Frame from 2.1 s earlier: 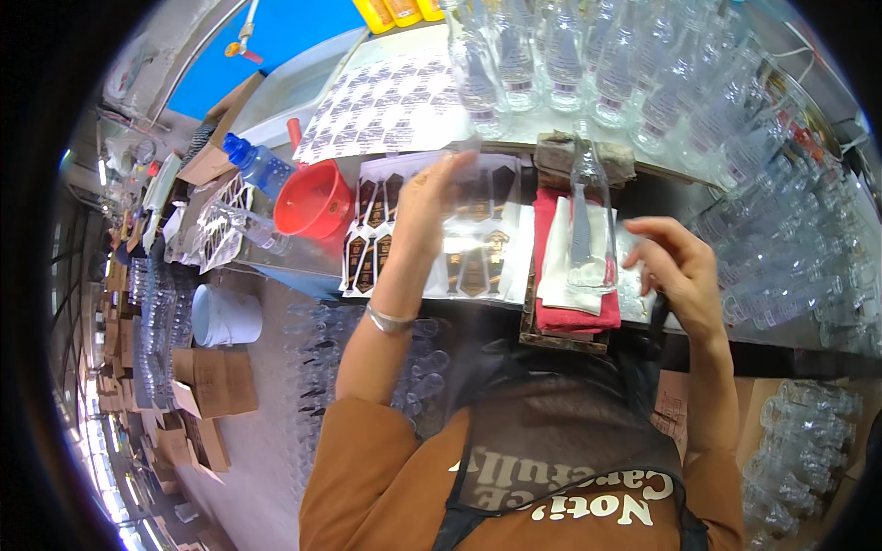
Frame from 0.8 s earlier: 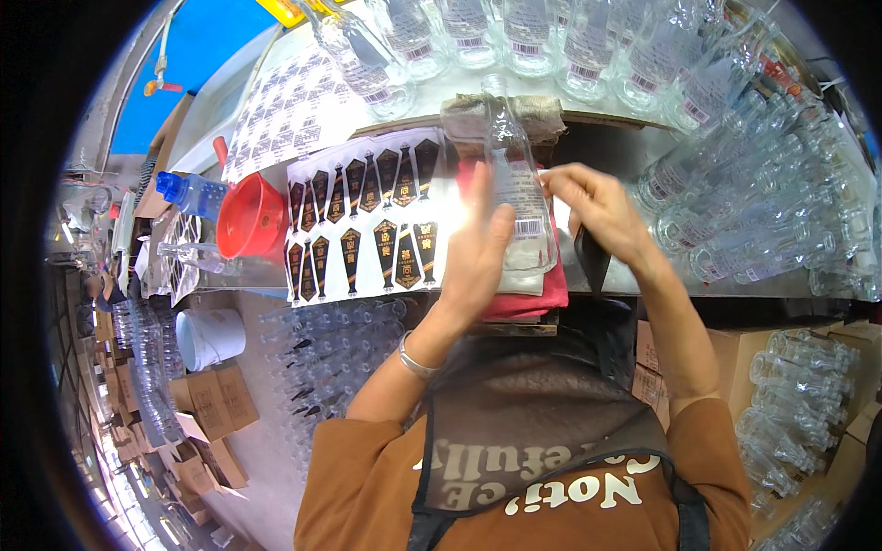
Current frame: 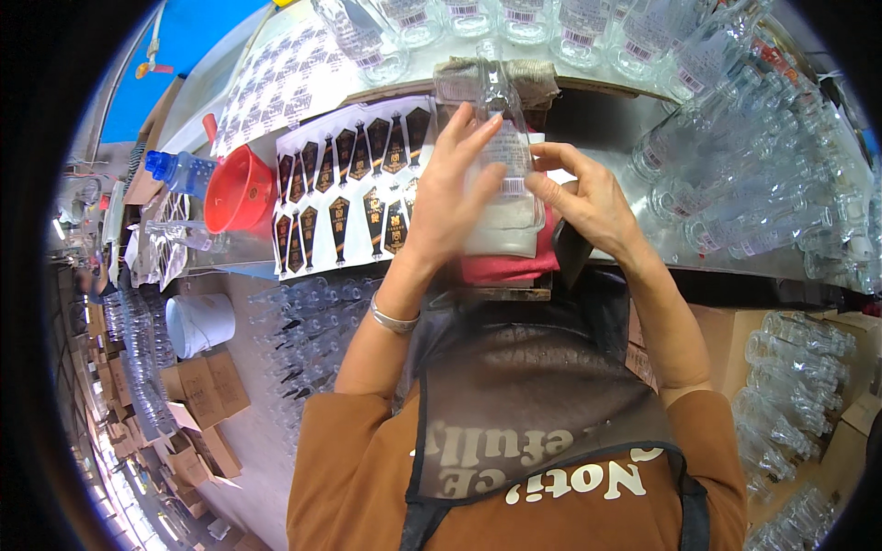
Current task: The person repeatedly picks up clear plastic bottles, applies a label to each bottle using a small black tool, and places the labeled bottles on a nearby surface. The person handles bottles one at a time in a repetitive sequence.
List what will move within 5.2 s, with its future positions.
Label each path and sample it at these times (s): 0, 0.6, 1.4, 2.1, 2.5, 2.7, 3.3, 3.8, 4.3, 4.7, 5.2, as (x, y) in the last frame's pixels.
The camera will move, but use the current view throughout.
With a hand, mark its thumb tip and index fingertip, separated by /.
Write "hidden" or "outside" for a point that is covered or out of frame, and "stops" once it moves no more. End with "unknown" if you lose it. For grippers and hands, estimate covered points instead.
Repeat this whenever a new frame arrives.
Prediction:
clear bottle: (504, 149) (503, 156) (509, 156) (506, 158) (502, 159) (499, 134) (496, 145) (512, 157) (500, 148) (512, 100) (685, 186)
black scraper card: (571, 251) (569, 255) (572, 173) (522, 126) (482, 124) (484, 215) (507, 226) (514, 87) (511, 189) (579, 125) (729, 272)
left hand: (502, 167)/(498, 119) (510, 183)/(505, 131) (509, 182)/(505, 131) (513, 236)/(463, 140) (529, 225)/(438, 148) (528, 229)/(443, 151) (499, 240)/(438, 153) (509, 237)/(442, 156) (473, 219)/(422, 146) (517, 137)/(472, 102) (528, 209)/(493, 125)
right hand: (529, 181)/(532, 157) (528, 183)/(534, 160) (580, 156)/(569, 137) (528, 110)/(519, 81) (495, 137)/(490, 126) (492, 184)/(479, 168) (534, 202)/(523, 181) (518, 102)/(524, 93) (536, 173)/(521, 146) (542, 60)/(539, 62) (718, 133)/(706, 96)

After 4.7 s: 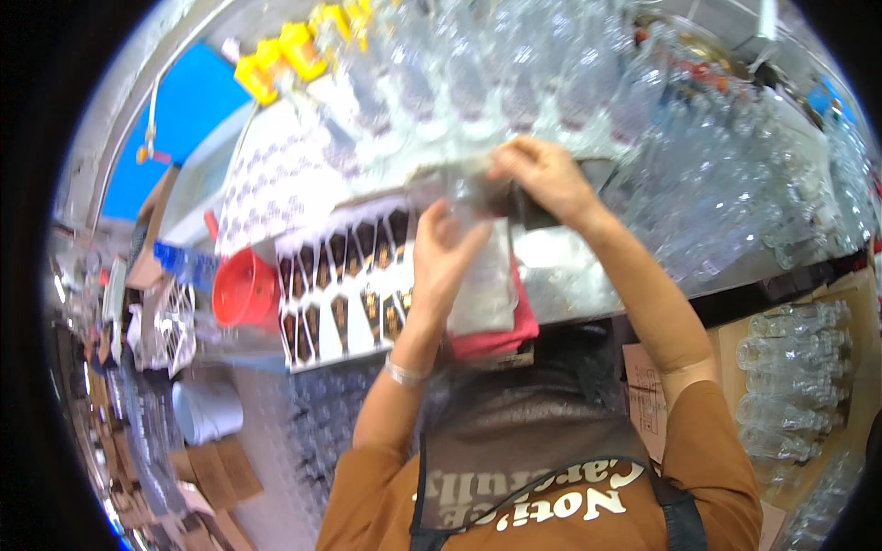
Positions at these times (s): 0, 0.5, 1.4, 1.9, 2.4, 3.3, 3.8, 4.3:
clear bottle: (471, 197) (601, 249) (801, 212) (778, 213) (781, 205) hidden hidden hidden
clear bottle: hidden hidden (808, 244) (808, 244) (800, 237) (488, 256) (469, 254) (467, 248)
black scraper card: (531, 207) (657, 304) (819, 219) (805, 221) (794, 222) (567, 243) (534, 336) (527, 339)
left hand: (481, 228)/(441, 201) (496, 291)/(458, 224) (465, 275)/(452, 238) (481, 277)/(469, 241) (478, 283)/(471, 245) (489, 272)/(477, 222) (444, 270)/(422, 235) (478, 281)/(447, 244)
right hand: (490, 158)/(489, 157) (611, 203)/(610, 167) (825, 174)/(832, 185) (774, 170)/(785, 175) (802, 188)/(813, 186) (526, 166)/(514, 138) (501, 280)/(500, 251) (496, 285)/(498, 244)

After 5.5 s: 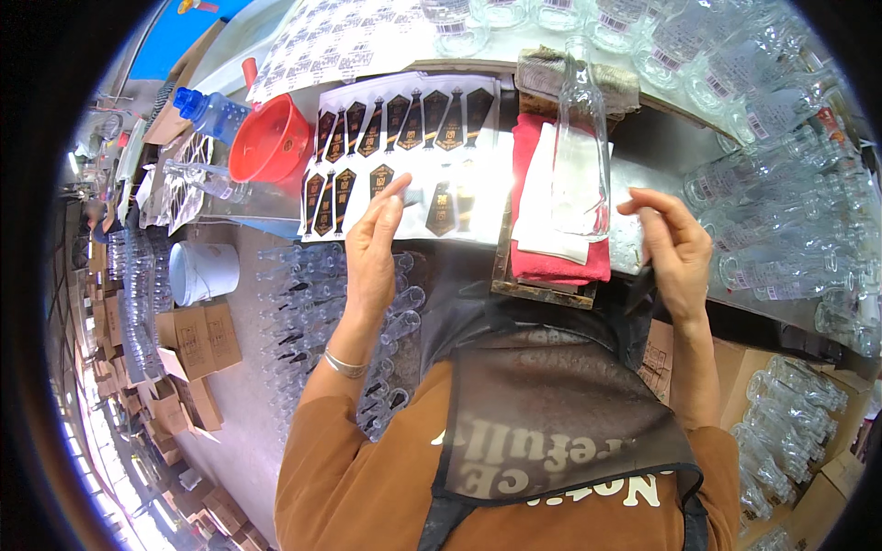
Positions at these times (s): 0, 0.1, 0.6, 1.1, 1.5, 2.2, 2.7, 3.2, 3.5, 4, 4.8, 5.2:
black scraper card: (641, 289) (603, 283) (641, 274) (627, 204) (613, 253) (612, 257) (618, 268) (616, 269) (617, 267) (649, 202) (599, 176) (635, 185)
black and gold tie-shaped label: (411, 200) (447, 174) (605, 232) (590, 167) (590, 168) (590, 164) (585, 162) (585, 164) (586, 164) (590, 165) (589, 157) (587, 166)
left hand: (394, 201)/(416, 189) (404, 179)/(448, 165) (535, 182)/(533, 120) (573, 170)/(551, 100) (568, 150)/(574, 98) (569, 150)/(574, 97) (561, 183)/(544, 132) (562, 186)/(545, 132) (563, 185)/(546, 132) (566, 186)/(545, 133) (564, 188)/(535, 135) (568, 91)/(560, 109)
right hand: (633, 214)/(626, 191) (584, 200)/(589, 169) (611, 190)/(611, 183) (604, 128)/(609, 115) (580, 188)/(599, 143) (580, 187)/(599, 143) (596, 185)/(593, 160) (595, 186)/(591, 160) (594, 187)/(592, 161) (675, 163)/(652, 165) (632, 172)/(613, 148) (602, 99)/(595, 128)

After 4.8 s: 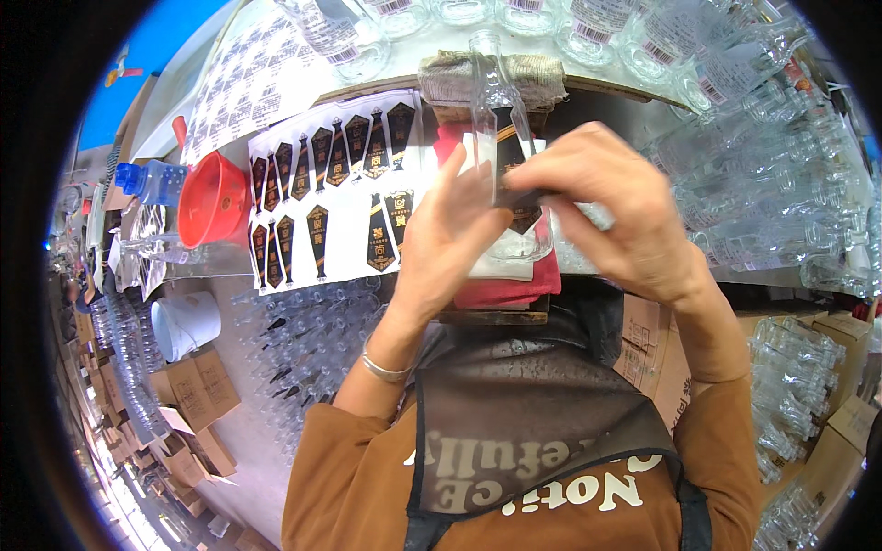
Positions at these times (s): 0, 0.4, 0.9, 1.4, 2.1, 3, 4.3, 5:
black scraper card: (521, 197) (576, 184) (571, 177) (566, 173) (576, 176) (495, 240) (558, 278) (556, 275)
left hand: (495, 205)/(459, 148) (483, 94)/(484, 111) (471, 99)/(501, 121) (468, 93)/(504, 127) (464, 92)/(498, 108) (425, 159)/(416, 128) (480, 106)/(491, 112) (478, 97)/(486, 110)
right hand: (562, 182)/(531, 162) (522, 95)/(525, 125) (511, 91)/(519, 132) (503, 87)/(522, 133) (547, 95)/(534, 117) (521, 205)/(487, 200) (518, 203)/(536, 171) (518, 205)/(534, 172)

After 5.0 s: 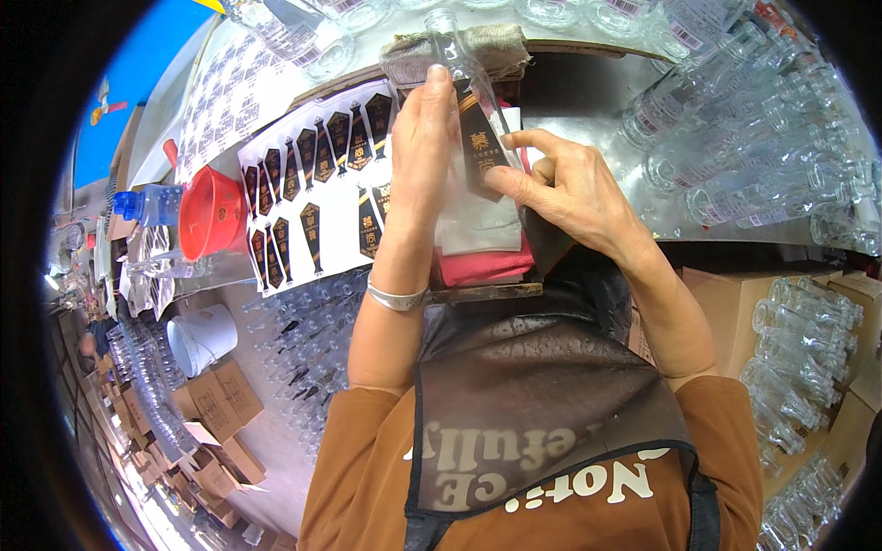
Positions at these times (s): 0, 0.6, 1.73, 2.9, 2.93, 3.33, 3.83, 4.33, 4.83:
black scraper card: (546, 244) (546, 242) (461, 90) (531, 131) (519, 109) (516, 42) (547, 91) (461, 35) (485, 166)
black and gold tie-shaped label: (481, 146) (482, 144) (499, 148) (484, 155) (484, 158) (489, 157) (484, 155) (489, 147) (477, 125)
left hand: (443, 76)/(458, 88) (450, 66)/(468, 86) (501, 230)/(419, 140) (483, 235)/(433, 151) (482, 237)/(434, 153) (421, 77)/(443, 103) (437, 70)/(458, 100) (416, 97)/(431, 92) (490, 233)/(419, 149)
right hand: (497, 176)/(513, 143) (491, 177)/(513, 147) (492, 97)/(453, 78) (532, 144)/(505, 108) (515, 105)/(489, 71) (533, 31)/(515, 7) (563, 72)/(546, 47) (470, 46)/(448, 26) (520, 186)/(493, 178)

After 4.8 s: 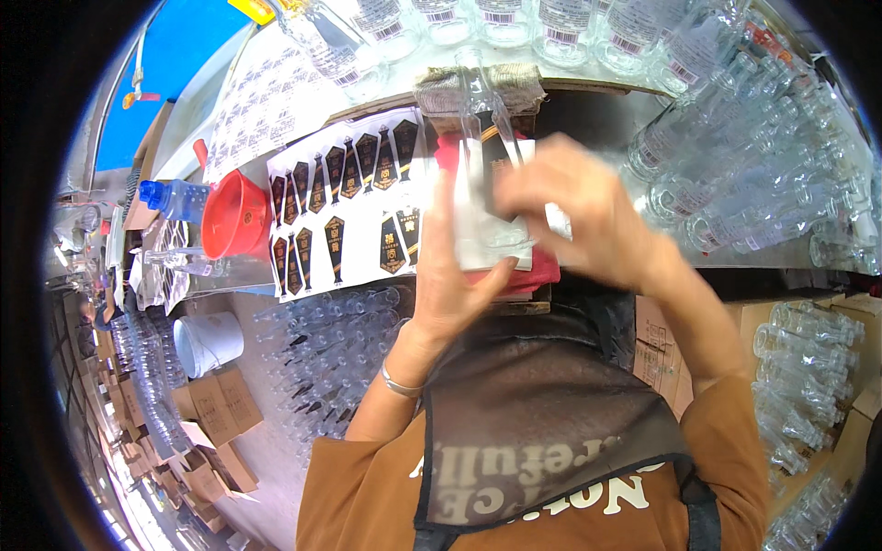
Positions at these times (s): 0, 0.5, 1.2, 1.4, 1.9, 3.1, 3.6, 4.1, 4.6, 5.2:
clear bottle: (491, 154) (489, 161) (506, 162) (506, 159) (506, 159) (499, 163) (492, 164) (493, 161) (494, 164) hidden
black scraper card: (502, 190) (585, 277) (595, 296) (611, 276) (612, 281) (559, 188) (567, 248) (565, 260) (593, 228) (554, 145)
black and gold tie-shaped label: (495, 154) (487, 170) (508, 178) (509, 177) (509, 177) hidden hidden hidden hidden hidden
clear barcode label: hidden hidden hidden hidden (283, 139) (500, 176) (492, 170) (495, 173) (497, 176) hidden
left hand: (503, 254)/(443, 173) (511, 234)/(447, 160) (519, 255)/(472, 178) (352, 169)/(294, 144) (289, 153)/(284, 146) (498, 189)/(444, 131) (497, 193)/(488, 127) unknown
right hand: (532, 210)/(508, 200) (544, 193)/(523, 191) (556, 221)/(549, 189) (582, 213)/(579, 189) (590, 215)/(588, 194) (513, 121)/(521, 96) (518, 184)/(524, 151) (513, 191)/(520, 159) (577, 140)/(554, 153) (555, 143)/(553, 111)

